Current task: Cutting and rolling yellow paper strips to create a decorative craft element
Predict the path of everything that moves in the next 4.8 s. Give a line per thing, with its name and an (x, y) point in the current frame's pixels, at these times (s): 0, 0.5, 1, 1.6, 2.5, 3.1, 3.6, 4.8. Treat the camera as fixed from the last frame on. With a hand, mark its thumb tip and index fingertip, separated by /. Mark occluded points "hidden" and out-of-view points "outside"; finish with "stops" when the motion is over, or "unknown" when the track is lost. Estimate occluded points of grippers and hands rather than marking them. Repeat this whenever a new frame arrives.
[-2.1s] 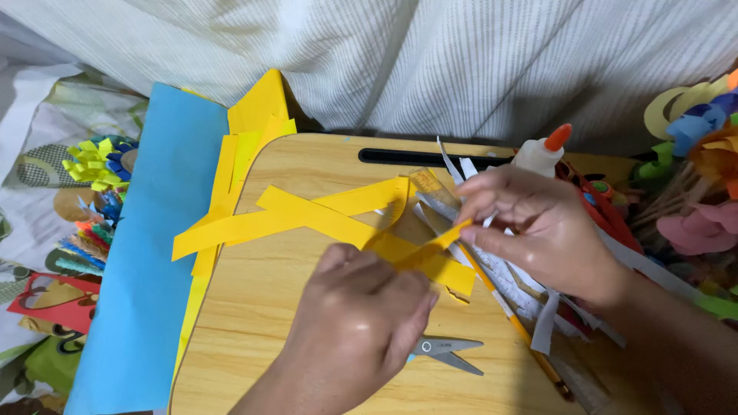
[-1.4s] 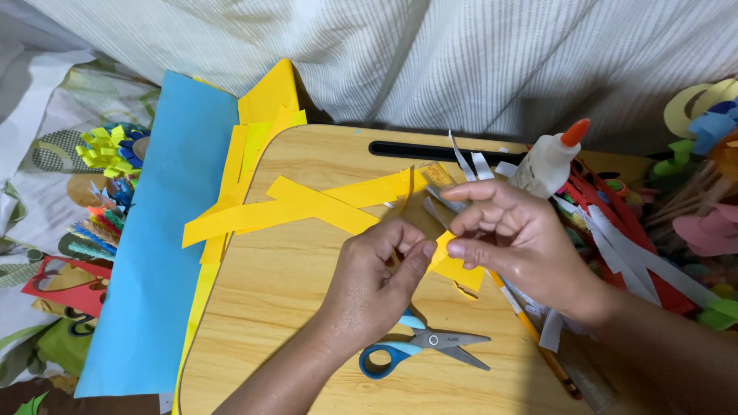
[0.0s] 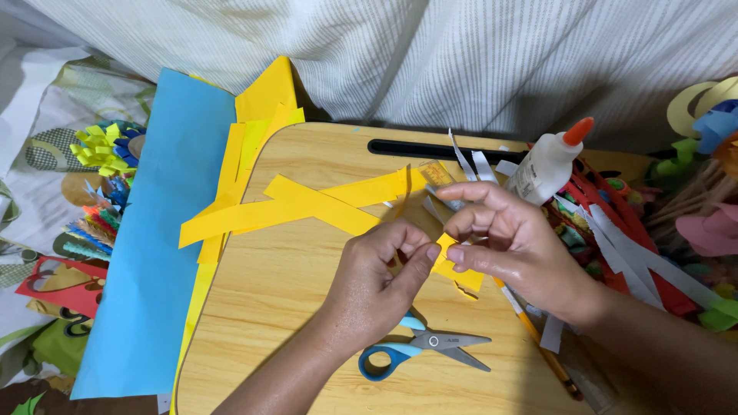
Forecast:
right hand: (448, 256)/(439, 197) (450, 245)/(445, 193) (452, 240)/(448, 191) (450, 246)/(448, 190) (444, 259)/(436, 196) (445, 252)/(438, 196) (453, 247)/(444, 194) (454, 246)/(444, 191)

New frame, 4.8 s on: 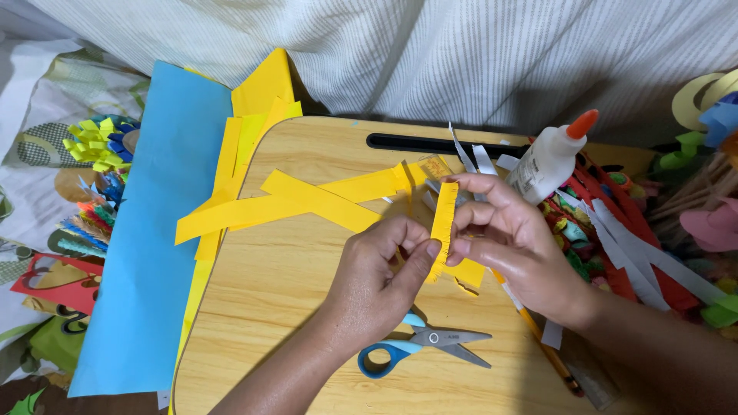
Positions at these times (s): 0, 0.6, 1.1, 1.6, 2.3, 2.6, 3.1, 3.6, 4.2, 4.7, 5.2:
fringed yellow paper strip: (442, 231) (441, 230) (440, 223) (440, 227) (444, 224) (438, 222) (437, 220) (436, 219) (437, 220) (438, 222) (475, 203)
left hand: (434, 245)/(422, 262) (436, 243)/(426, 262) (435, 244)/(425, 261) (434, 242)/(424, 260) (441, 248)/(434, 261) (433, 241)/(424, 258) (430, 242)/(422, 258) (437, 244)/(425, 258) (434, 242)/(423, 259) (433, 243)/(423, 261) (442, 262)/(429, 267)
right hand: (454, 241)/(444, 186) (446, 251)/(446, 190) (443, 252)/(444, 187) (453, 239)/(444, 186) (453, 238)/(449, 184) (441, 256)/(438, 185) (452, 237)/(441, 185) (446, 246)/(444, 186) (448, 244)/(441, 184) (458, 229)/(442, 184) (482, 211)/(476, 156)

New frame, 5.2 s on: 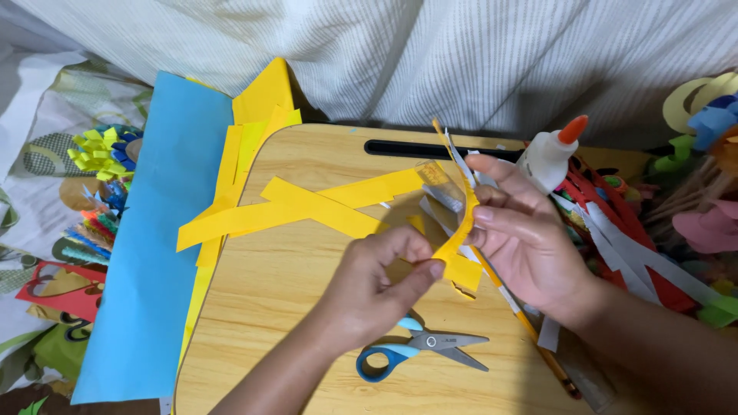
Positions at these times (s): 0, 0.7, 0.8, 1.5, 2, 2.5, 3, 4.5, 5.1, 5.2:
fringed yellow paper strip: (470, 207) (467, 204) (463, 207) (403, 250) (365, 252) (414, 229) (324, 250) (321, 260) (413, 255) (421, 255)
left hand: (439, 266)/(426, 272) (365, 234)/(370, 233) (359, 226)/(363, 229) (399, 231)/(399, 208) (463, 266)/(468, 265) (415, 235)/(415, 233) (445, 232)/(446, 226) (424, 237)/(427, 235) (516, 284)/(533, 279) (524, 285)/(539, 286)
right hand: (477, 216)/(470, 162) (494, 198)/(490, 181) (490, 200)/(482, 191) (492, 211)/(434, 207) (487, 249)/(453, 224) (446, 242)/(439, 218) (467, 241)/(471, 219) (555, 411)/(533, 393) (630, 317)/(598, 289) (626, 319)/(598, 288)

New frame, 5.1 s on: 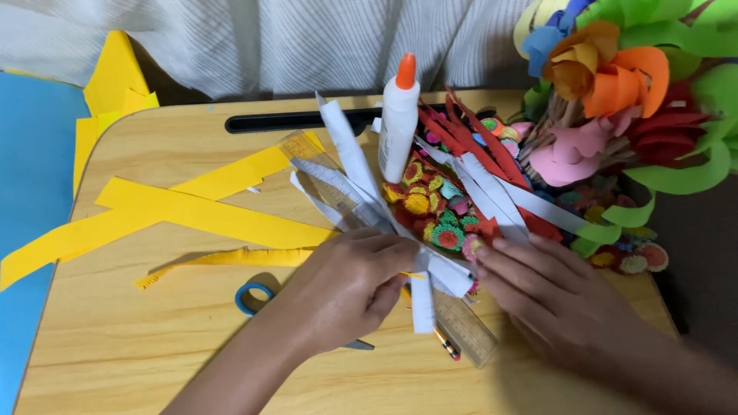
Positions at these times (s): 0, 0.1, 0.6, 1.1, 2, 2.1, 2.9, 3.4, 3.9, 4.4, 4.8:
fringed yellow paper strip: (274, 257) (281, 257) (294, 260) (306, 262) (385, 237) (417, 215) (445, 179) (352, 195) (307, 182) (343, 202) (280, 251)
fringed red paper strip: hidden hidden hidden hidden hidden hidden (576, 135) (511, 98) (226, 101) (243, 202) (243, 202)
left hand: (393, 277)/(409, 270) (399, 278)/(414, 277) (410, 293)/(426, 290) (422, 296)/(426, 294) (525, 205)/(565, 167) (536, 189)/(591, 158) (562, 189)/(566, 208) (482, 164)/(491, 178) (265, 176)/(270, 171) (360, 224)/(342, 196) (401, 252)/(389, 209)
right hand: (510, 300)/(477, 273) (509, 300)/(479, 272) (525, 318)/(490, 289) (524, 271)/(521, 228) (509, 325)/(504, 277) (507, 326)/(505, 277) (506, 321)/(501, 277) (508, 323)/(497, 284) (490, 328)/(444, 308) (435, 272)/(414, 220) (411, 251)/(403, 244)

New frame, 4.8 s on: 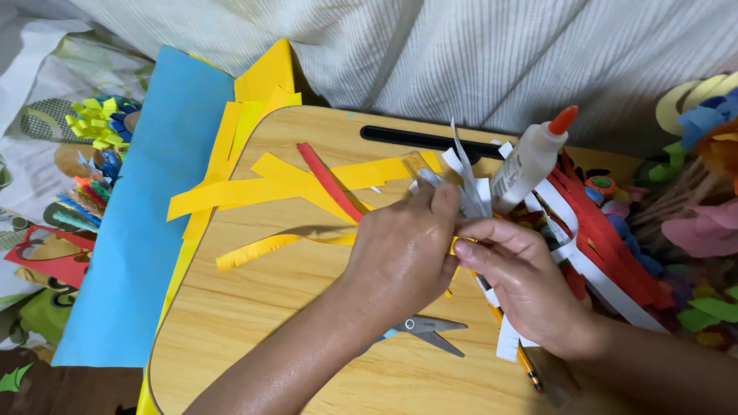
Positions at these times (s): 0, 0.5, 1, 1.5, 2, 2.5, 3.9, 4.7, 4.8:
fringed yellow paper strip: (334, 240) (316, 265) (312, 269) (315, 268) (317, 268) (320, 272) (324, 269) (330, 266) (330, 267)
left hand: (450, 250)/(444, 207) (445, 242)/(443, 237) (445, 242)/(434, 206) (448, 242)/(432, 212) (443, 244)/(437, 214) (442, 242)/(437, 212) (449, 244)/(442, 214) (455, 249)/(440, 198) (453, 248)/(438, 197)
right hand: (460, 249)/(452, 243) (463, 252)/(459, 245) (474, 250)/(463, 236) (463, 254)/(454, 241) (460, 253)/(452, 240) (461, 250)/(453, 241) (468, 257)/(458, 247) (469, 249)/(467, 241) (467, 248)/(468, 237)

